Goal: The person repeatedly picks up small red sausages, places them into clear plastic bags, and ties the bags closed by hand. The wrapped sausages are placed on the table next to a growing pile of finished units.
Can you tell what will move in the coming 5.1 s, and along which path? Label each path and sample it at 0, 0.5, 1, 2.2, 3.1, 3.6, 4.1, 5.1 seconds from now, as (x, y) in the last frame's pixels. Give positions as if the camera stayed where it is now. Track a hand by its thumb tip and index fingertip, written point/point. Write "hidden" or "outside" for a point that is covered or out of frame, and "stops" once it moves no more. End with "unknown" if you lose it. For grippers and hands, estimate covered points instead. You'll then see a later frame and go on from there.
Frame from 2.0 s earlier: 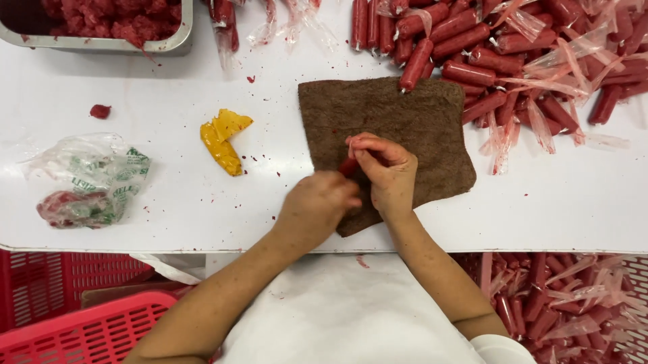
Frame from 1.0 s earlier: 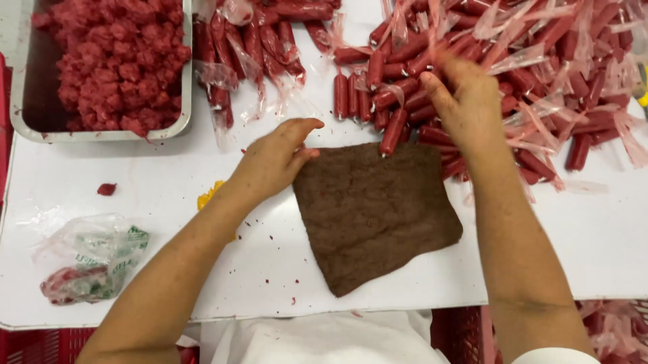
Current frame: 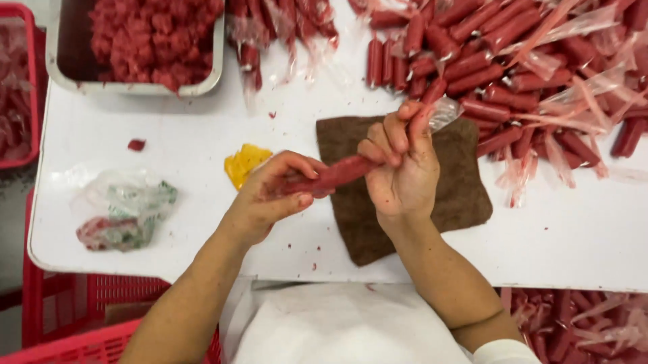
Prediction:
red sausage in clear plastic wrap: (332, 176) (329, 212) hidden hidden (358, 240) (359, 171) (355, 223) (366, 225)
left hand: (311, 189)/(309, 168) (337, 217)/(326, 226) (324, 216)/(326, 190) (165, 128)/(176, 121) (328, 267)/(337, 269) (380, 206)/(383, 221) (379, 253)/(366, 217) (378, 224)/(372, 233)
right hand: (424, 112)/(401, 106) (366, 209)/(340, 186) (339, 198)/(320, 197) (175, 139)/(170, 152) (371, 270)/(358, 276) (380, 188)/(378, 188) (372, 217)/(365, 227) (355, 223)/(345, 203)

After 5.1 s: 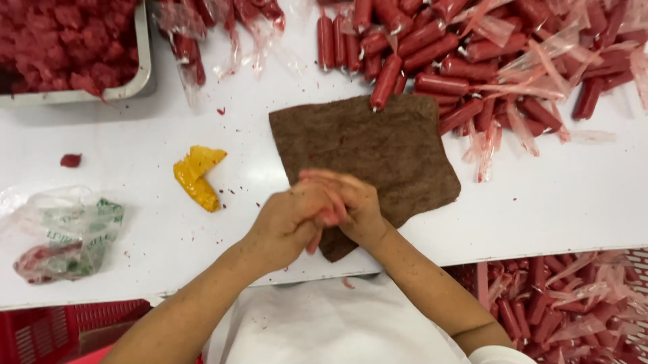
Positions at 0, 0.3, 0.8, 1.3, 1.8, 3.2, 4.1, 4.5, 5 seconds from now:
red sausage in clear plastic wrap: (329, 214) (362, 169) hidden hidden hidden hidden hidden hidden hidden
red sausage in clear plastic wrap: hidden hidden outside (269, 176) (257, 212) (113, 287) (248, 254) (306, 210) (305, 185)
left hand: (340, 213)/(336, 223) (311, 124)/(319, 120) outside (288, 182)/(274, 184) (274, 220)/(255, 226) (117, 301)/(146, 287) (218, 248)/(234, 221) (302, 253)/(307, 264) (333, 210)/(345, 216)
right hand: (317, 214)/(308, 193) (355, 129)/(341, 149) (387, 136)/(372, 117) (333, 107)/(307, 119) (282, 199)/(283, 201) outside (306, 196)/(303, 204) (315, 250)/(306, 250) (343, 194)/(341, 200)

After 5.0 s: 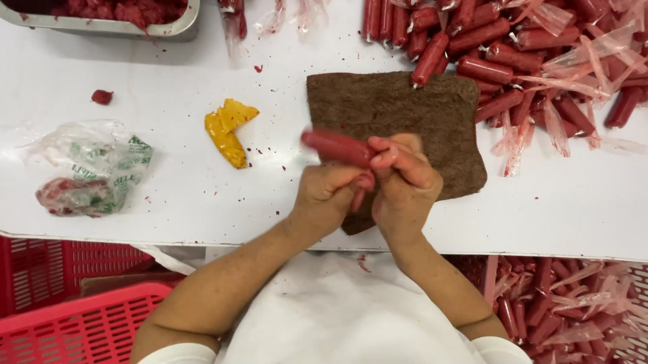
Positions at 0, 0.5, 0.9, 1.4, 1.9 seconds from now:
red sausage in clear plastic wrap: (339, 148) (356, 185) (368, 162) (420, 86) outside
left hand: (363, 177)/(374, 184) (350, 183)/(359, 171) (375, 205)/(369, 181) (375, 180)/(381, 176) (359, 58)/(371, 11)
right hand: (378, 159)/(374, 166) (368, 179)/(363, 189) (367, 168)/(367, 159) (360, 180)/(360, 150) (487, 4)/outside

